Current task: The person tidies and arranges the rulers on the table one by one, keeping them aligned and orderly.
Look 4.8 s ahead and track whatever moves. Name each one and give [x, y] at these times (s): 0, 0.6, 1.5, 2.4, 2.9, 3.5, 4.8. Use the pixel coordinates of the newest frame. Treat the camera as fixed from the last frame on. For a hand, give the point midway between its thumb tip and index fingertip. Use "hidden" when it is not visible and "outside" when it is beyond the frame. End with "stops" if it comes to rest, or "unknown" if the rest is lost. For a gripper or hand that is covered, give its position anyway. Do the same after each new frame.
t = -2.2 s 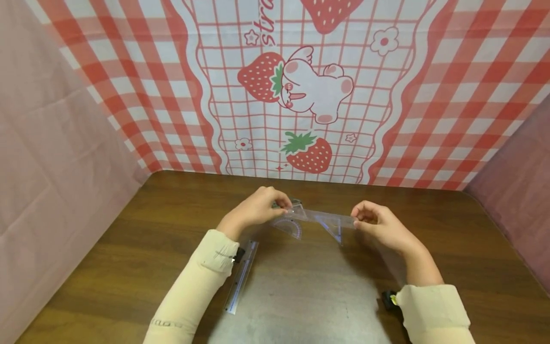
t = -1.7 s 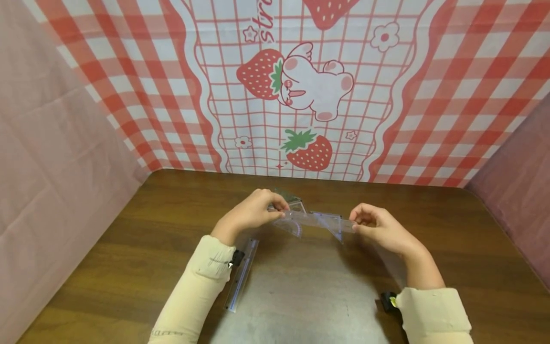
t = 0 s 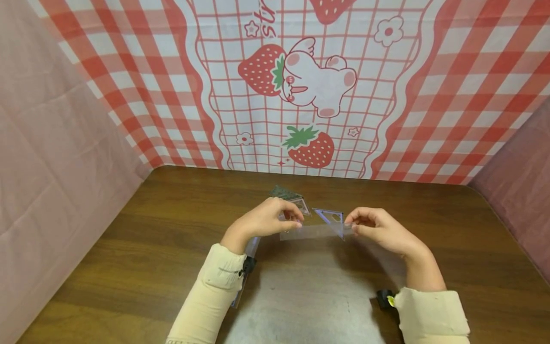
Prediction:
clear straight ruler: [316, 231] [309, 235] [310, 228] [315, 231] [317, 231] [309, 236] [281, 250]
left hand: [307, 225] [311, 232] [308, 229] [313, 235] [315, 236] [307, 241] [280, 252]
right hand: [353, 226] [346, 228] [342, 216] [337, 212] [335, 211] [326, 213] [296, 218]

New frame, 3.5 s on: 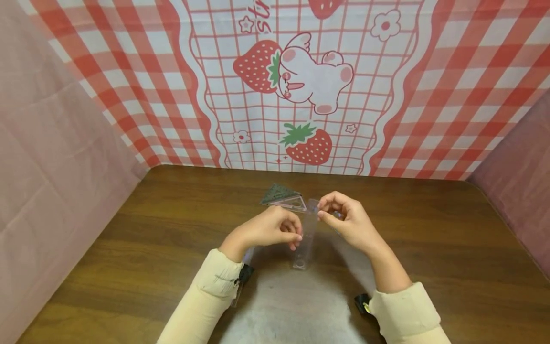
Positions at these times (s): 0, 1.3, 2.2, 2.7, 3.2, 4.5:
clear straight ruler: [307, 234] [279, 248] [264, 259] [260, 266] [259, 269] [256, 273]
left hand: [305, 239] [278, 251] [261, 261] [256, 266] stops
right hand: [323, 211] [294, 217] [279, 228] [277, 231] [276, 235] [274, 241]

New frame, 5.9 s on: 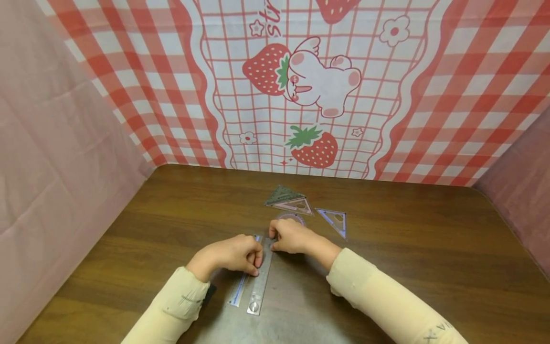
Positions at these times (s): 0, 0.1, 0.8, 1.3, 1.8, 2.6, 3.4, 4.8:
left hand: [261, 270] [263, 270] [276, 254] [283, 249] [295, 241] [313, 223] [321, 212] [325, 211]
right hand: [277, 242] [278, 242] [296, 232] [314, 230] [330, 226] [348, 221] [350, 219] [346, 224]

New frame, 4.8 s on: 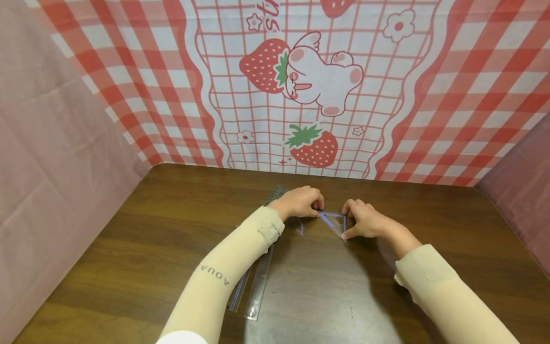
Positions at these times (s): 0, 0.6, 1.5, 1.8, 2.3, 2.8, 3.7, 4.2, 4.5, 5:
blue-edged clear set square: [336, 223] [340, 222] [338, 220] [339, 220] [339, 223] [339, 225] [346, 235] [343, 239] [340, 243] [346, 257]
left hand: [325, 212] [324, 213] [324, 213] [324, 213] [323, 215] [321, 217] [322, 227] [319, 230] [316, 233] [317, 241]
right hand: [346, 225] [347, 220] [350, 219] [350, 219] [349, 220] [349, 222] [352, 230] [350, 233] [347, 236] [350, 243]

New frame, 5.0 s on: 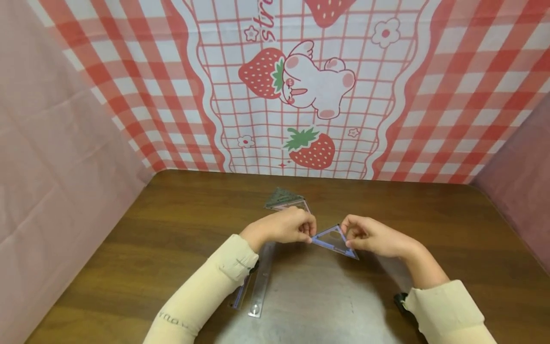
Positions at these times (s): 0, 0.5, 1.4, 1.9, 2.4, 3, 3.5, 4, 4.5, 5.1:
blue-edged clear set square: [335, 241] [332, 245] [329, 254] [324, 260] [322, 265] [318, 270] [313, 274] [309, 279] [305, 288] [302, 295]
left hand: [317, 239] [313, 242] [309, 254] [305, 261] [303, 266] [299, 272] [295, 276] [289, 280] [282, 286] [279, 292]
right hand: [348, 240] [345, 243] [342, 252] [338, 257] [335, 261] [332, 267] [328, 271] [324, 276] [319, 285] [316, 291]

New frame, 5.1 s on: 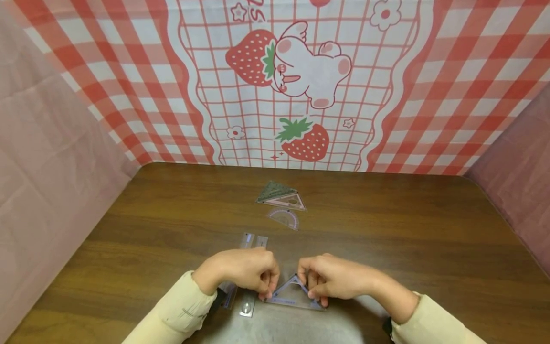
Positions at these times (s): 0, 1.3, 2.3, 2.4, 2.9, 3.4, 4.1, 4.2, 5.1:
blue-edged clear set square: [295, 294] [291, 304] stops
left hand: [272, 292] [270, 302] [269, 305] [269, 305] [269, 304] [272, 305] [272, 259] [269, 251] [261, 202]
right hand: [310, 290] [309, 302] [307, 303] [307, 302] [301, 295] [300, 294] [301, 250] [301, 240] [300, 191]

